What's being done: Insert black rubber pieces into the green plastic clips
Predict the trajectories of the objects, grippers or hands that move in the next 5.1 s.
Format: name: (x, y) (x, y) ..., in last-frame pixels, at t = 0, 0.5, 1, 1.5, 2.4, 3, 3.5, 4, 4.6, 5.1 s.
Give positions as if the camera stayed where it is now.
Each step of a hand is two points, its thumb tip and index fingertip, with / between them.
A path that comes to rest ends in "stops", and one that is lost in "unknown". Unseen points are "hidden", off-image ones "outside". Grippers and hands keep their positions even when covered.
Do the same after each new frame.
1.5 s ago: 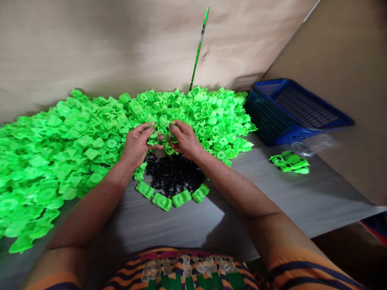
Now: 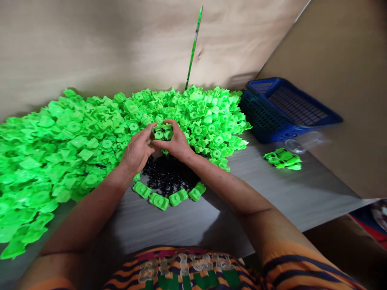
green plastic clips with black inserts: (162, 132) (168, 124) (269, 141) (273, 153) stops
green plastic clip: hidden hidden hidden hidden (223, 134) (214, 126) (156, 126) (148, 124) (147, 124) (151, 130)
left hand: (152, 122)/(158, 124) (158, 129)/(159, 123) (174, 160)/(176, 154) (174, 160)/(176, 153) (167, 151)/(172, 150) (163, 141)/(166, 133) (163, 136)/(156, 115) (151, 127)/(147, 114) (150, 127)/(148, 114) (154, 131)/(152, 119)
right hand: (149, 142)/(160, 123) (158, 133)/(165, 113) (258, 149)/(268, 130) (260, 151)/(274, 146) (226, 138)/(223, 130) (221, 127)/(216, 123) (167, 127)/(166, 122) (157, 132)/(157, 131) (166, 153)/(162, 156) (168, 150)/(164, 153)

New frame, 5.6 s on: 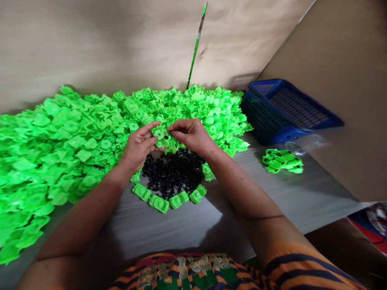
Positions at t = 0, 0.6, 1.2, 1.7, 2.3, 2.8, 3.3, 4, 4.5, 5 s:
green plastic clip: (160, 132) (160, 138) (161, 139) (161, 139) (157, 136) (159, 136) (158, 138) (156, 138) (158, 140) (158, 136)
small black rubber piece: (167, 135) (164, 135) hidden hidden (160, 132) (159, 131) (159, 132) (157, 132) (158, 133) (158, 129)
left hand: (162, 137)/(161, 123) (164, 141)/(164, 127) (163, 142)/(165, 129) (163, 134)/(166, 130) (158, 129)/(158, 123) (160, 130)/(161, 124) (159, 132)/(161, 127) (158, 130)/(159, 127) (160, 133)/(162, 127) (158, 130)/(159, 127)
right hand: (169, 133)/(165, 134) (167, 134)/(161, 136) (168, 135)/(162, 139) (168, 134)/(163, 139) (160, 134)/(162, 133) (157, 130)/(162, 132) (155, 131)/(163, 134) (159, 129)/(160, 131) (159, 132)/(158, 135) (160, 124)/(161, 129)

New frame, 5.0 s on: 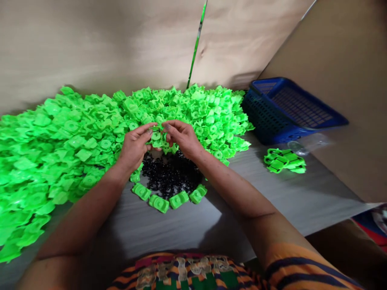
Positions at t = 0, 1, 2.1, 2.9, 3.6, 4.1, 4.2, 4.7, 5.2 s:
green plastic clip: (158, 136) (153, 135) (152, 128) (154, 110) (157, 111) (157, 108) stops
small black rubber piece: (157, 129) (150, 129) (147, 122) (152, 104) (154, 105) (155, 103) (155, 101) stops
small black rubber piece: hidden hidden (162, 136) (159, 116) (161, 115) stops
left hand: (157, 130)/(159, 127) (158, 133)/(153, 121) (151, 127)/(151, 115) (155, 112)/(156, 99) (156, 112)/(156, 99) (163, 116)/(157, 100) (162, 115)/(156, 99) (165, 115)/(158, 95) (164, 114)/(158, 96)
right hand: (160, 124)/(160, 129) (165, 157)/(160, 160) (166, 138)/(163, 140) (162, 115)/(160, 117) (164, 114)/(160, 116) (164, 113)/(163, 115) (163, 112)/(163, 113) stops

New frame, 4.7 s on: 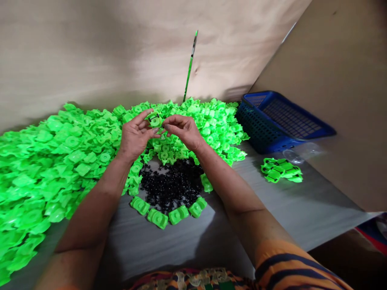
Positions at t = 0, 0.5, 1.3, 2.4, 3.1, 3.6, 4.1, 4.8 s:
green plastic clip: (155, 120) (155, 121) (155, 121) (149, 124) (144, 136) (146, 141) (146, 137) (149, 150)
green plastic clip: hidden hidden hidden hidden hidden hidden (166, 156) (158, 131)
small black rubber piece: (160, 127) (159, 127) (158, 127) (152, 131) hidden hidden hidden hidden
left hand: (162, 129)/(156, 110) (162, 129)/(156, 111) (165, 127)/(156, 109) (153, 119)/(148, 112) (157, 120)/(147, 123) (159, 121)/(151, 128) (154, 118)/(151, 120) (165, 126)/(153, 127)
right hand: (161, 126)/(163, 126) (159, 125)/(162, 127) (157, 127)/(163, 127) (156, 164)/(155, 167) (166, 153)/(161, 154) (172, 152)/(169, 156) (173, 159)/(168, 157) (159, 132)/(162, 134)

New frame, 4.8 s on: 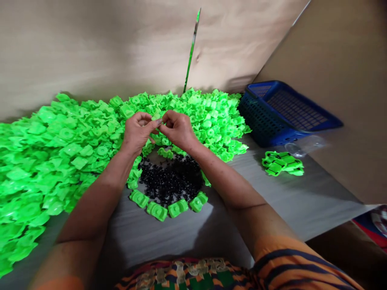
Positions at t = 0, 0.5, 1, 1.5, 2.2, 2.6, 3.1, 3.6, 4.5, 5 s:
green plastic clip: (148, 143) (145, 137) (143, 135) (140, 133) (141, 134) (143, 137) (147, 145) (148, 145) hidden hidden
green plastic clip: (157, 122) (156, 120) (152, 118) (149, 115) (153, 115) (154, 115) (161, 118) (160, 119) (161, 119) (158, 118)
small black rubber piece: hidden hidden hidden hidden hidden (166, 138) (166, 118) (164, 119) (162, 117) (162, 115)
left hand: (164, 117)/(151, 118) (153, 117)/(151, 111) (150, 113)/(147, 110) (146, 109)/(142, 105) (150, 108)/(148, 104) (153, 121)/(153, 105) (160, 125)/(163, 110) (159, 126)/(163, 112) (162, 122)/(165, 112) (161, 117)/(161, 111)
right hand: (158, 124)/(162, 126) (158, 124)/(162, 124) (164, 124)/(158, 128) (163, 135)/(157, 132) (158, 159)/(157, 160) (172, 138)/(165, 138) (168, 119)/(166, 119) (168, 119)/(167, 122) (168, 120)/(167, 123) (165, 118)/(166, 118)

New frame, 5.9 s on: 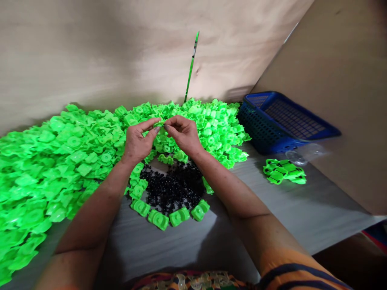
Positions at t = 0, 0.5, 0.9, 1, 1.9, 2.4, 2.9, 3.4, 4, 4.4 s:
green plastic clip: (160, 126) (160, 128) (150, 122) (149, 122) (152, 124) (157, 126) (158, 126) (159, 125) (156, 121) (155, 121)
small black rubber piece: (163, 125) (161, 126) (147, 116) (146, 117) (151, 119) (155, 121) (156, 121) (157, 120) (154, 116) (153, 116)
small black rubber piece: hidden hidden hidden hidden (160, 158) (166, 133) (165, 130) (165, 131) (161, 127) (160, 128)
left hand: (163, 127)/(163, 122) (162, 128)/(162, 124) (151, 117)/(148, 113) (151, 116)/(147, 113) (155, 125)/(154, 115) (158, 127)/(157, 117) (160, 127)/(158, 117) (161, 134)/(159, 116) (161, 130)/(155, 113) (163, 129)/(155, 112)
right hand: (159, 124)/(164, 128) (158, 126)/(165, 132) (162, 132)/(163, 135) (160, 147)/(160, 150) (163, 157)/(163, 161) (168, 134)/(168, 135) (167, 133)/(166, 135) (168, 132)/(168, 134) (163, 128)/(163, 130) (158, 127)/(161, 128)

